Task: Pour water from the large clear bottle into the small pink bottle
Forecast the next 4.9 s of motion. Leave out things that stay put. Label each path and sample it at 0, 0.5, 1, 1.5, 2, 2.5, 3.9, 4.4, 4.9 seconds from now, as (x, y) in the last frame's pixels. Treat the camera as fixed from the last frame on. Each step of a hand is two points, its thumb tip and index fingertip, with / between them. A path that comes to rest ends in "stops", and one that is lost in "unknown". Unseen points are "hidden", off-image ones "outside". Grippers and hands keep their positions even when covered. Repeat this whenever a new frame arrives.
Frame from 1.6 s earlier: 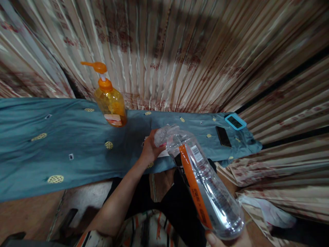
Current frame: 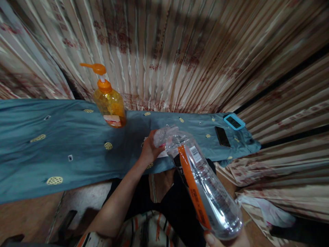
right hand: (201, 225)/(217, 196) (201, 224)/(218, 195) (201, 223)/(223, 194) (201, 224)/(222, 194) (201, 224)/(221, 195) (201, 226)/(218, 196) (204, 223)/(218, 192) (200, 226)/(217, 194) (201, 228)/(217, 195)

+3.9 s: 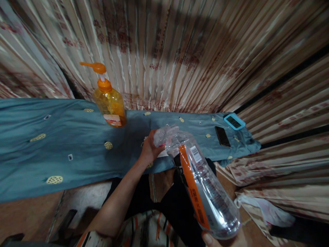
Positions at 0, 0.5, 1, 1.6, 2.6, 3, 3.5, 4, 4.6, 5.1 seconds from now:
right hand: (204, 223)/(218, 192) (200, 226)/(217, 193) (201, 227)/(217, 195) (200, 225)/(219, 193) (200, 225)/(224, 194) (200, 228)/(222, 195) (201, 230)/(218, 194) (200, 230)/(217, 195) (203, 226)/(216, 192) (203, 226)/(215, 194)

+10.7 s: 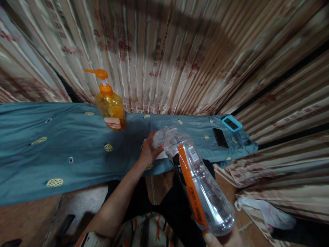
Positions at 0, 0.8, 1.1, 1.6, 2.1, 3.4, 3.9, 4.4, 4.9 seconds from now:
right hand: (200, 226)/(213, 194) (209, 223)/(214, 196) (201, 229)/(212, 195) (201, 227)/(212, 195) (204, 226)/(215, 194) (203, 226)/(215, 194) stops

